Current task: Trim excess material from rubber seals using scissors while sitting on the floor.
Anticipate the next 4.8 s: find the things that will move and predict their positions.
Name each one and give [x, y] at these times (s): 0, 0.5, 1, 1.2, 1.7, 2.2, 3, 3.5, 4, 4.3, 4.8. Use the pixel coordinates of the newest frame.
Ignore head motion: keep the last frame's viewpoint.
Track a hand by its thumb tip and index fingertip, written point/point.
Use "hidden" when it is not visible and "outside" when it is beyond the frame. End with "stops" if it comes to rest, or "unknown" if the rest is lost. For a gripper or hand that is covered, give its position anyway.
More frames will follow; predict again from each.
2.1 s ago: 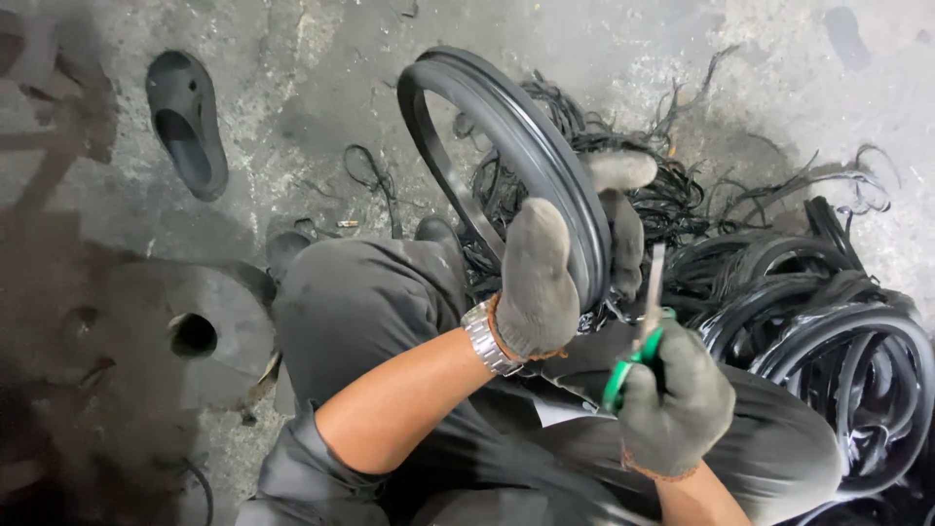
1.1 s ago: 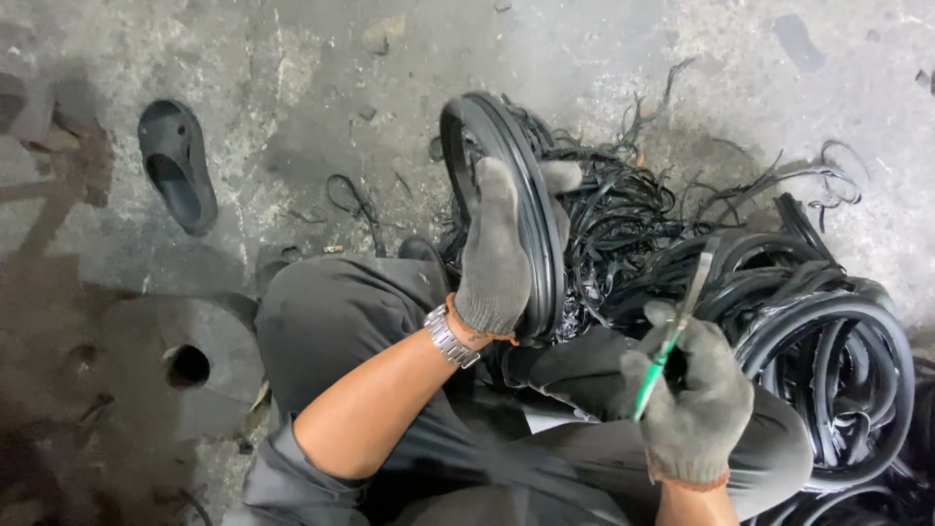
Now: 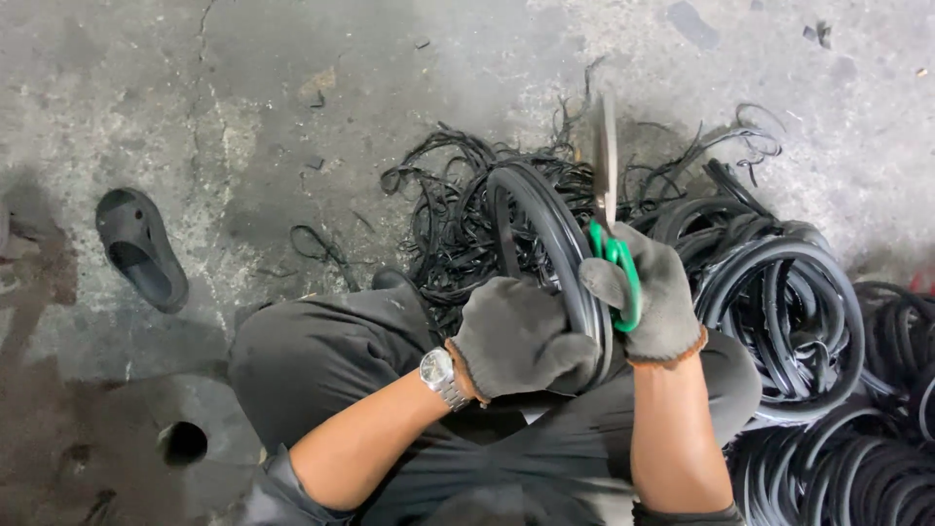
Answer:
black rubber ring seal: [561, 256] [503, 271] [469, 241] [474, 242] [471, 240] [486, 233] [474, 232] [494, 233] [490, 239] [475, 225] [475, 231]
green-handled scissors: [609, 234] [554, 322] [540, 379] [537, 378] [532, 371] [548, 341] [529, 356] [553, 308] [553, 354] [534, 362] [530, 360]
left hand: [594, 346]/[543, 337] [467, 225]/[498, 220] [436, 213]/[461, 198] [441, 213]/[469, 200] [447, 230]/[446, 199] [459, 224]/[475, 207] [444, 216]/[465, 209] [468, 226]/[492, 220] [458, 218]/[481, 216] [449, 212]/[476, 226] [447, 213]/[475, 223]
right hand: [584, 272]/[584, 242] [528, 352]/[547, 322] [543, 406]/[551, 376] [543, 405]/[550, 375] [535, 402]/[543, 368] [551, 365]/[554, 335] [529, 383]/[540, 352] [555, 331]/[559, 302] [557, 377]/[556, 350] [538, 390]/[544, 360] [530, 388]/[544, 357]

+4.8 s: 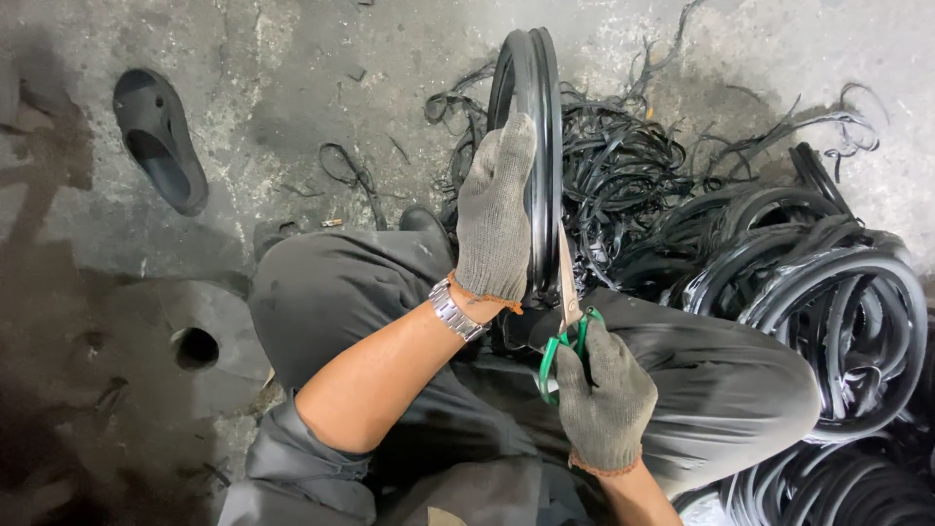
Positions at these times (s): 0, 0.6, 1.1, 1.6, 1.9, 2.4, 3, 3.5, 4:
black rubber ring seal: [546, 161] [564, 158] [565, 189] [552, 180] [549, 174] [572, 166] [554, 179] [545, 175] [592, 151]
green-handled scissors: [571, 317] [588, 286] [606, 291] [578, 332] [575, 327] [597, 285] [590, 341] [572, 333] [649, 285]
left hand: [519, 132]/[547, 151] [536, 139]/[561, 154] [538, 148]/[556, 155] [524, 129]/[542, 169] [520, 130]/[547, 148] [549, 152]/[566, 158] [528, 137]/[556, 132] [517, 129]/[548, 136] [576, 178]/[589, 174]
right hand: [565, 346]/[588, 316] [584, 321]/[604, 285] [605, 317]/[606, 293] [574, 361]/[595, 329] [567, 357]/[591, 326] [589, 317]/[608, 285] [586, 367]/[604, 338] [571, 364]/[582, 332] [626, 310]/[644, 278]

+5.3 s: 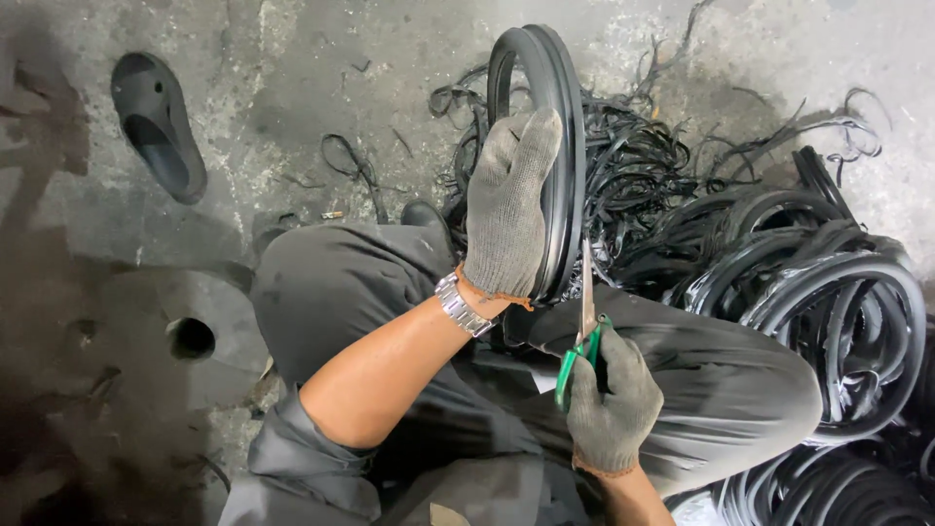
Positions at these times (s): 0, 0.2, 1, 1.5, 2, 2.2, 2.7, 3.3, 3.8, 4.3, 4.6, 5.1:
black rubber ring seal: [568, 161] [566, 158] [566, 150] [571, 179] [562, 168] [560, 168] [561, 161] [575, 182] [564, 168] [567, 171] [575, 167] [556, 175]
green-handled scissors: [587, 327] [583, 320] [582, 299] [610, 303] [586, 328] [581, 323] [579, 314] [618, 294] [583, 329] [588, 303] [616, 275] [583, 329]
left hand: [546, 126]/[558, 132] [545, 130]/[557, 135] [551, 138]/[559, 131] [545, 138]/[569, 148] [536, 129]/[559, 137] [537, 133]/[557, 139] [537, 126]/[559, 122] [554, 148]/[577, 150] [533, 124]/[563, 149] [542, 136]/[563, 151] [549, 147]/[571, 147] [527, 129]/[563, 132]
right hand: [582, 355]/[600, 325] [579, 348]/[597, 319] [574, 332]/[597, 300] [607, 332]/[623, 298] [581, 353]/[597, 324] [576, 355]/[596, 325] [574, 349]/[594, 317] [616, 326]/[627, 298] [580, 363]/[596, 331] [583, 339]/[603, 308] [612, 302]/[622, 273] [584, 364]/[598, 330]

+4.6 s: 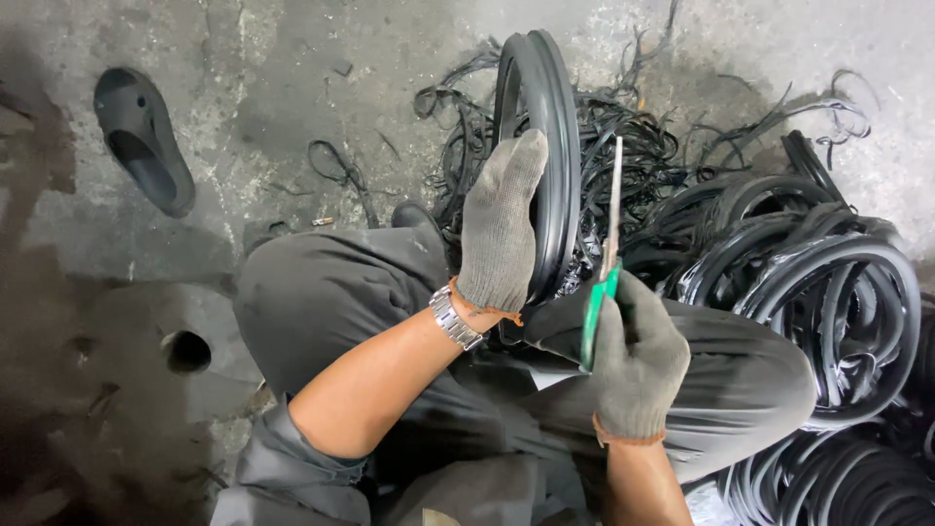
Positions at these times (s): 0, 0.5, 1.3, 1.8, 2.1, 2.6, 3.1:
black rubber ring seal: [561, 164] [542, 172] [519, 164] [537, 163] [562, 153] [539, 167] [532, 168]
green-handled scissors: [608, 270] [577, 326] [556, 319] [567, 296] [619, 240] [571, 316] [562, 317]
left hand: [533, 144]/[557, 143] [510, 126]/[548, 128] [493, 113]/[532, 117] [513, 120]/[545, 130] [534, 140]/[565, 143] [509, 139]/[549, 149] [508, 127]/[545, 142]
right hand: [604, 299]/[614, 269] [579, 361]/[591, 327] [552, 355]/[572, 321] [562, 333]/[580, 295] [617, 272]/[626, 242] [570, 351]/[584, 316] [559, 350]/[577, 316]

